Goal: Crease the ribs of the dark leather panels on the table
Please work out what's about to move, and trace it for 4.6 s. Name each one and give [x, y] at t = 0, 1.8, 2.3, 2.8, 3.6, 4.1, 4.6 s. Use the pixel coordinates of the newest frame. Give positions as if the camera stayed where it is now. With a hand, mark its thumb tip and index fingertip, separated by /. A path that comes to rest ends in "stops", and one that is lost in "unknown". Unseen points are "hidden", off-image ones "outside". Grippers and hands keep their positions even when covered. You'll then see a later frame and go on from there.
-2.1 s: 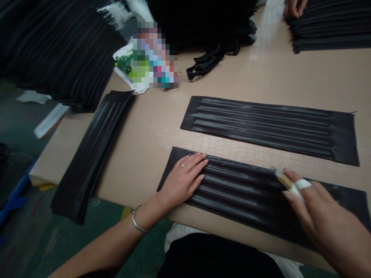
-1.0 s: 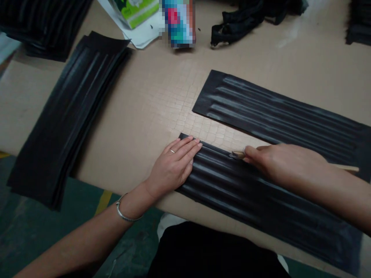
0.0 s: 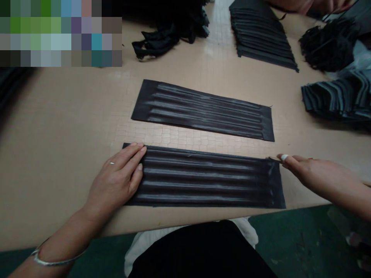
dark ribbed leather panel: [203, 178] [203, 181] [204, 181] [205, 180] [202, 182] [211, 181] [211, 186]
wooden creasing tool with white tape: hidden [300, 171] [287, 165] [253, 161] [184, 151] [274, 169] [242, 165]

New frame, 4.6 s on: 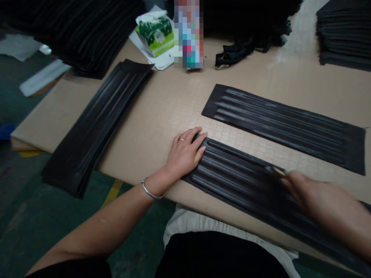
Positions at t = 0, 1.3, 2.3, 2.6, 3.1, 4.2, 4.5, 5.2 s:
dark ribbed leather panel: [264, 193] [268, 194] [258, 186] [261, 189] [258, 189] [270, 193] [266, 195] [266, 189]
wooden creasing tool with white tape: [304, 185] hidden outside outside [234, 177] [286, 207] [239, 170] outside

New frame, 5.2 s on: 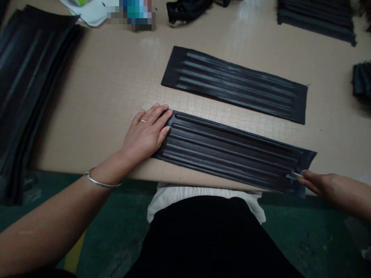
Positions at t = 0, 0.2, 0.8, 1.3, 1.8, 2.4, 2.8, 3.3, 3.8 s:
dark ribbed leather panel: [231, 151] [232, 152] [226, 150] [229, 148] [228, 137] [215, 131] [217, 135] [211, 136] [208, 145]
wooden creasing tool with white tape: [319, 184] [303, 176] [228, 165] [317, 194] [238, 151] [229, 136] [308, 161] [323, 179] [285, 155]
left hand: [168, 129]/[173, 112] [169, 129]/[173, 113] [169, 130]/[174, 112] [166, 127]/[172, 108] [156, 130]/[163, 113] [156, 129]/[162, 112] [157, 129]/[162, 113] [162, 125]/[163, 109] [239, 147]/[243, 130]
right hand: [302, 182]/[304, 187] [281, 176]/[285, 179] [207, 159]/[208, 161] [303, 189]/[307, 196] [210, 149]/[217, 151] [195, 149]/[205, 145] [291, 165]/[294, 163] [309, 166]/[313, 170] [283, 147]/[283, 153]

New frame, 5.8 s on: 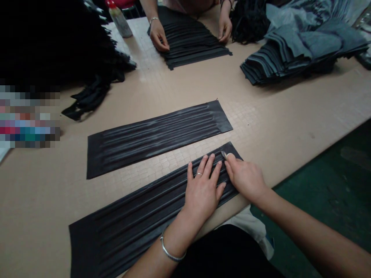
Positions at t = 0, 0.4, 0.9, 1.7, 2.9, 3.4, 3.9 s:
dark ribbed leather panel: [168, 210] [165, 209] [168, 212] [188, 192] [191, 189] [161, 198] [180, 226]
wooden creasing tool with white tape: [235, 166] [234, 160] [255, 156] [261, 165] [262, 166] [262, 167] [264, 164]
left hand: [225, 182]/[222, 162] [226, 183]/[222, 162] [225, 182]/[221, 162] [225, 176]/[234, 165] [208, 152]/[195, 157] [82, 216]/[79, 205] [179, 255]/[185, 251]
right hand: [229, 158]/[231, 158] [228, 153]/[230, 152] [248, 143]/[253, 143] [256, 148]/[260, 150] [256, 149]/[260, 151] [256, 150]/[260, 152] [258, 148]/[263, 150]

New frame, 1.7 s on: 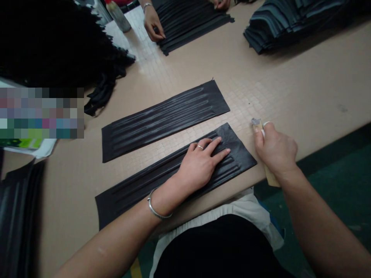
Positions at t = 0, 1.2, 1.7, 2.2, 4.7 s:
dark ribbed leather panel: [179, 176] [179, 169] [161, 180] [168, 205] [165, 196]
left hand: [217, 161]/[229, 151] [190, 135]/[181, 141] [93, 190]/[88, 181] [165, 229]/[174, 227] [132, 230]/[124, 208]

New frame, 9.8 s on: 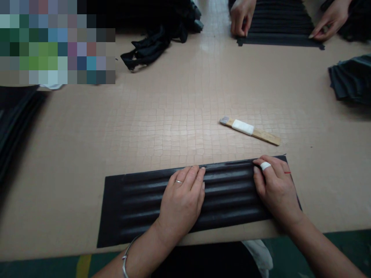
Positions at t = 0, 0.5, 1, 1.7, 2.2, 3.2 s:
dark ribbed leather panel: [200, 199] [210, 202] [185, 208] [188, 203] [198, 199] [201, 200]
left hand: [202, 184]/[205, 170] [132, 198]/[135, 182] [121, 202]/[128, 188] [131, 198]/[133, 181] [132, 194]/[135, 178] [144, 191]/[151, 179]
right hand: [256, 171]/[254, 163] [260, 174]/[260, 162] [152, 189]/[146, 179] [146, 188]/[146, 178] [226, 173]/[223, 167] [209, 179]/[210, 171]

